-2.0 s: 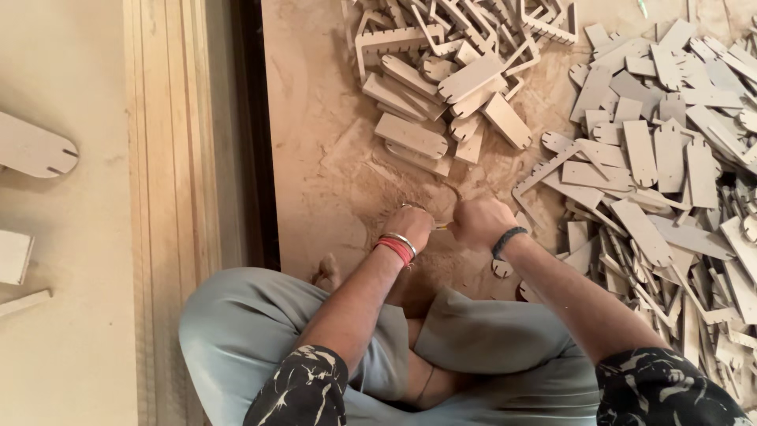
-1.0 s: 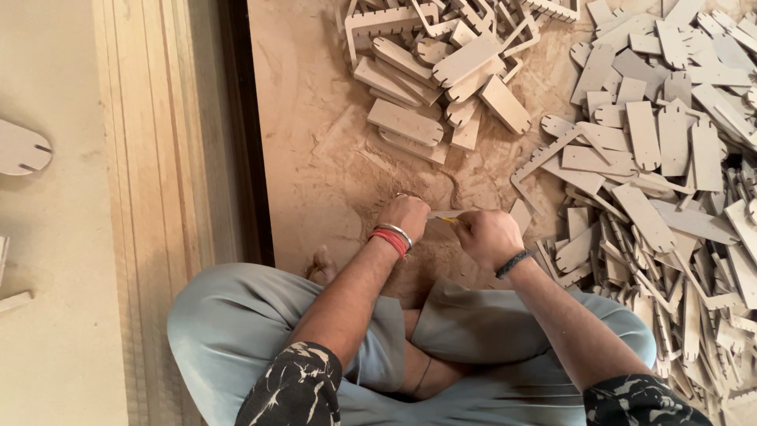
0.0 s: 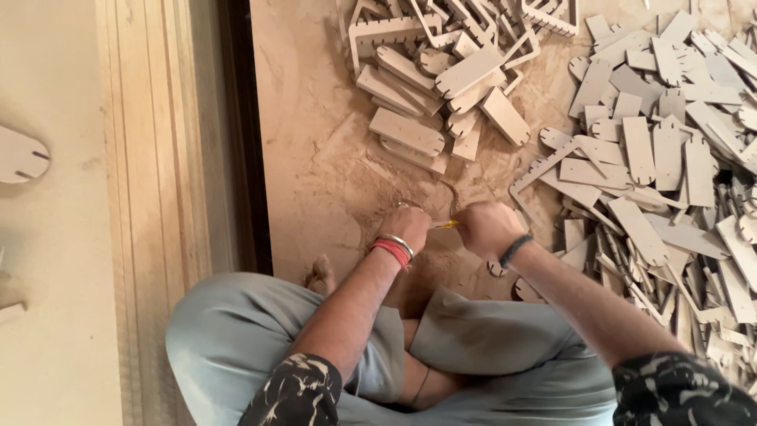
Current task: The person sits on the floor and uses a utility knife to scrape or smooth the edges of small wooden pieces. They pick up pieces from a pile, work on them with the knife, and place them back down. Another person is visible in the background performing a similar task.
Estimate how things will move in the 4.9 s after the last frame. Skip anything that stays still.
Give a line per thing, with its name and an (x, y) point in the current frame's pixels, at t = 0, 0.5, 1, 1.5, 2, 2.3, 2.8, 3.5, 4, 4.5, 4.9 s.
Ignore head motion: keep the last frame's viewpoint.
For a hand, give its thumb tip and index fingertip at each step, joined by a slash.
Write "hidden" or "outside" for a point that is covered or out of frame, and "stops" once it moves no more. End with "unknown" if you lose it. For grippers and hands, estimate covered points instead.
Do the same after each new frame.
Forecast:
yellow utility knife: (451, 224) (466, 228) (458, 229) (453, 232) (447, 236) (446, 233) (445, 238) (442, 244) (441, 245) (430, 248) (486, 246)
notched wooden plate: (450, 225) (453, 221) (448, 222) (437, 225) (436, 232) (438, 232) (424, 236) (428, 236) (431, 244) (421, 240) (443, 250)
notched wooden plate: (448, 227) (451, 224) (446, 225) (437, 229) (435, 235) (437, 235) (423, 239) (423, 238) (427, 246) (434, 250) (440, 253)
notched wooden plate: (449, 226) (452, 222) (447, 224) hidden hidden hidden hidden (425, 237) (428, 245) (436, 249) (441, 252)
left hand: (419, 223)/(419, 228) (423, 223)/(426, 226) (421, 226)/(423, 228) (419, 228)/(420, 233) (417, 233)/(418, 237) (422, 231)/(421, 235) (420, 239)/(415, 236) (432, 227)/(423, 212) (435, 229)/(415, 211) (425, 235)/(414, 231) (433, 235)/(423, 236)
right hand: (461, 228)/(457, 224) (472, 233)/(468, 226) (468, 238)/(465, 234) (465, 241)/(460, 233) (462, 245)/(467, 245) (466, 245)/(464, 240) (441, 245)/(450, 240) (441, 245)/(443, 245) (443, 249)/(448, 250) (436, 259)/(444, 263) (489, 252)/(498, 260)

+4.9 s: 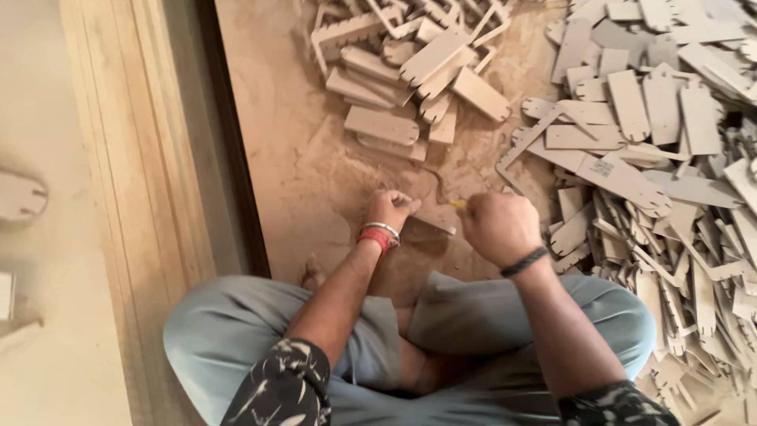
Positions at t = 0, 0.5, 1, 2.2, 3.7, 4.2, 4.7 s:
yellow utility knife: (459, 205) (444, 227) (446, 223) (448, 221) (436, 218) (433, 212) (431, 206)
notched wooden plate: (431, 217) (425, 219) (428, 217) (427, 212) (423, 213) (423, 210) (417, 194)
notched wooden plate: (428, 220) (423, 222) (425, 221) (425, 216) (421, 217) (421, 214) (412, 198)
notched wooden plate: (429, 219) (424, 221) (427, 220) (426, 215) (422, 215) (418, 206) (413, 197)
left hand: (418, 203)/(410, 206) (417, 205)/(409, 206) (419, 203)/(409, 204) (421, 202)/(411, 201) (422, 200)/(408, 196) (424, 208)/(407, 196) (424, 191)/(399, 178)
right hand: (461, 211)/(473, 218) (447, 227)/(459, 231) (450, 225)/(462, 229) (450, 223)/(460, 225) (439, 222)/(449, 221) (442, 232)/(446, 227) (438, 208)/(443, 208)

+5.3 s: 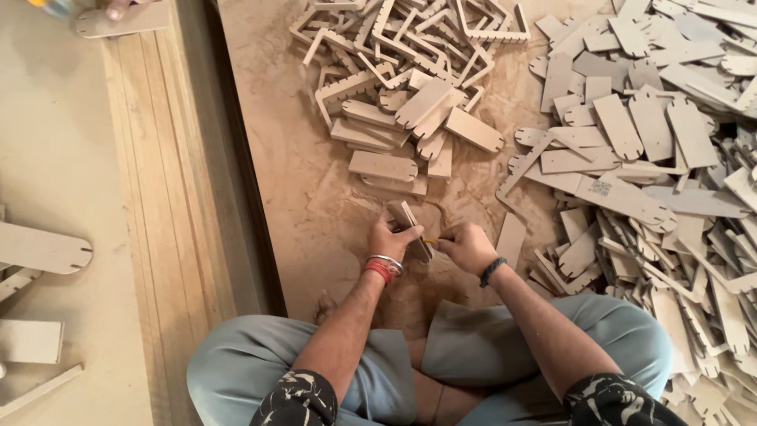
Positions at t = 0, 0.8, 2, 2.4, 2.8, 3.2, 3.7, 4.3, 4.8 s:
yellow utility knife: (429, 240) (439, 248) (428, 242) (423, 240) (428, 238) (430, 231) (445, 220) (446, 223) (652, 199)
notched wooden plate: (418, 228) (423, 241) (424, 242) (417, 237) (430, 246) (431, 242) (426, 240) (437, 230) (735, 127)
notched wooden plate: (413, 231) (420, 246) (420, 246) (422, 249) (424, 251) (422, 248) (417, 246) (413, 242) (442, 229)
notched wooden plate: (414, 230) (421, 245) (421, 245) (423, 247) (425, 249) (424, 246) (419, 244) (416, 241) (442, 229)
left hand: (420, 228)/(408, 215) (412, 231)/(403, 219) (417, 228)/(414, 222) (419, 229)/(414, 223) (425, 227)/(412, 212) (421, 226)/(410, 206) (412, 219)/(404, 203) (396, 218)/(399, 195) (419, 222)/(419, 208)
right hand: (436, 244)/(443, 245) (439, 251)/(451, 253) (430, 244)/(443, 251) (427, 240)/(437, 245) (431, 241)/(437, 242) (435, 235)/(442, 236) (439, 232)/(449, 219) (433, 228)/(443, 232) (637, 190)/(612, 192)

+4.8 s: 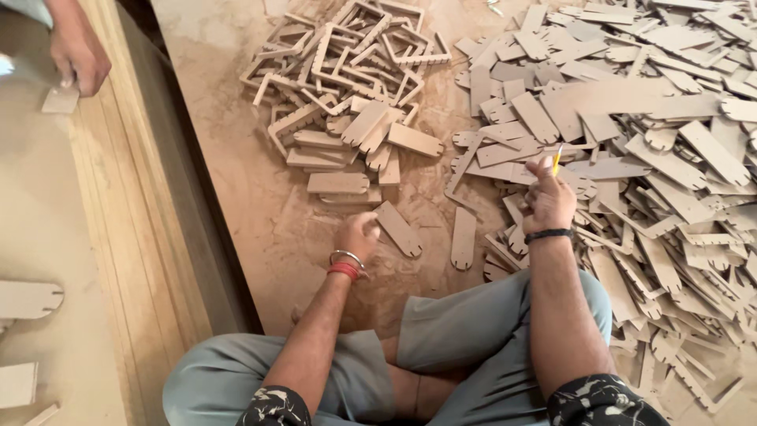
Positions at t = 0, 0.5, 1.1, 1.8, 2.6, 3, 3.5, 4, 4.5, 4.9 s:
yellow utility knife: (556, 164) (496, 171) (503, 180) (511, 190) (407, 237) (404, 236) (398, 238) stops
notched wooden plate: (609, 97) (686, 109) (686, 109) (686, 109) hidden hidden hidden hidden hidden hidden
notched wooden plate: (399, 228) (400, 241) (372, 252) (368, 248) (392, 246) stops
notched wooden plate: (399, 228) (401, 240) (372, 251) (368, 247) (392, 243) stops
notched wooden plate: (464, 238) (464, 238) (464, 234) (487, 190) hidden hidden hidden hidden hidden hidden
left hand: (377, 226)/(375, 213) (394, 224)/(397, 225) (359, 262)/(361, 251) (351, 255)/(355, 250) (374, 248)/(379, 241) (375, 248)/(379, 241) (375, 248)/(379, 242) stops
right hand: (542, 159)/(525, 166) (483, 174)/(481, 182) (463, 235)/(472, 230) (501, 188)/(510, 197) (409, 240)/(410, 234) (407, 240)/(408, 232) (403, 240)/(406, 239) stops

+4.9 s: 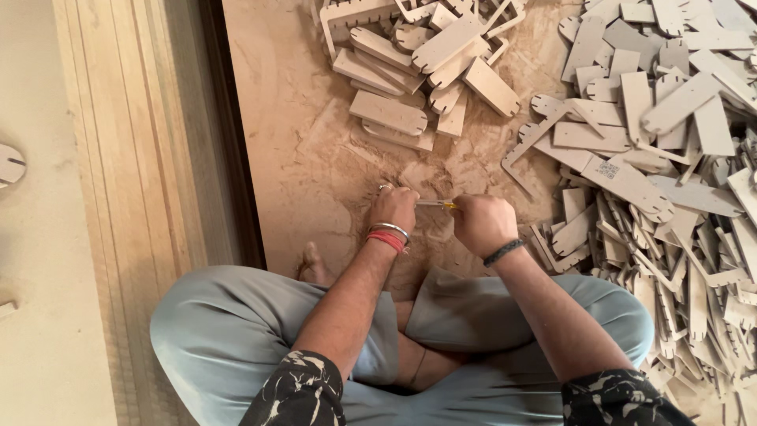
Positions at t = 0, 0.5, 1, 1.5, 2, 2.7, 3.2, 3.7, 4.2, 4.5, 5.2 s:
yellow utility knife: (450, 205) (446, 198) (448, 195) (435, 208) (434, 205) (443, 203) (444, 200) (435, 202) (440, 200) (436, 201) hidden
notched wooden plate: (431, 204) (430, 203) (420, 195) (410, 196) (410, 195) (414, 198) (423, 204) (420, 202) (421, 203) (421, 202) (415, 189)
notched wooden plate: (431, 201) (429, 198) (422, 190) (419, 195) (419, 191) (423, 195) (432, 201) (428, 198) (429, 198) (428, 196) hidden
left hand: (410, 201)/(413, 204) (410, 199)/(414, 200) (415, 193)/(410, 167) (426, 186)/(393, 163) (417, 189)/(392, 166) (407, 182)/(396, 170) (419, 190)/(409, 180) (418, 190)/(410, 179) (417, 190)/(411, 178) (417, 190)/(410, 178) (416, 189)/(415, 183)
right hand: (457, 210)/(457, 209) (456, 205)/(454, 200) (447, 199)/(453, 198) (430, 210)/(435, 207) (438, 222)/(445, 212) (442, 208)/(445, 205) (447, 205)/(449, 200) (438, 205)/(446, 207) (440, 202)/(446, 201) (440, 202)/(446, 202) (423, 197)/(433, 199)

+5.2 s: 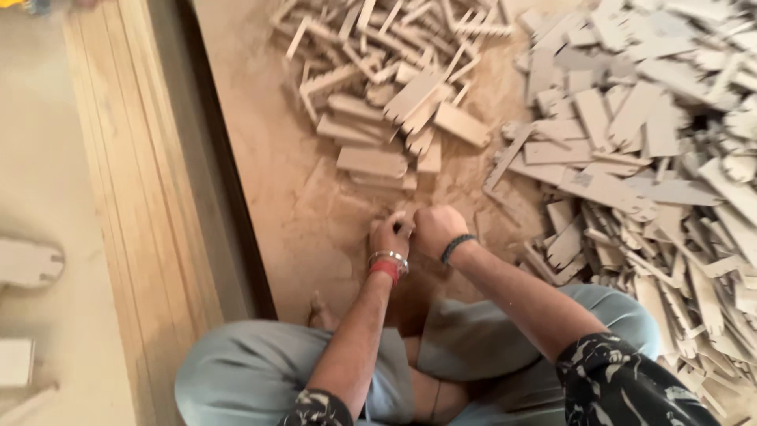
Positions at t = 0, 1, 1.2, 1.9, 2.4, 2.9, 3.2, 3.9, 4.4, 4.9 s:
yellow utility knife: hidden (446, 238) (469, 239) (567, 240) (654, 242) (632, 256) (616, 267) (562, 301) (577, 208) (569, 178)
notched wooden plate: (409, 225) (412, 256) (411, 256) (405, 254) (402, 232) (430, 377) (403, 424) hidden hidden hidden
notched wooden plate: hidden (447, 231) (449, 239) (443, 228) (655, 140) stops
left hand: (410, 225)/(408, 219) (386, 223)/(386, 218) (383, 224)/(385, 218) (386, 232)/(384, 225) (386, 225)/(385, 217) (391, 415)/(414, 423) (368, 410)/(374, 406) (177, 376)/(148, 370) (371, 222)/(372, 218) (397, 150)/(399, 147)
right hand: (415, 232)/(425, 232) (442, 243)/(440, 233) (453, 237)/(441, 225) (450, 260)/(469, 247) (650, 207)/(644, 210) (559, 222)/(556, 222) (531, 219)/(527, 217) (534, 328)/(530, 311) (544, 216)/(546, 213) (546, 194)/(542, 195)

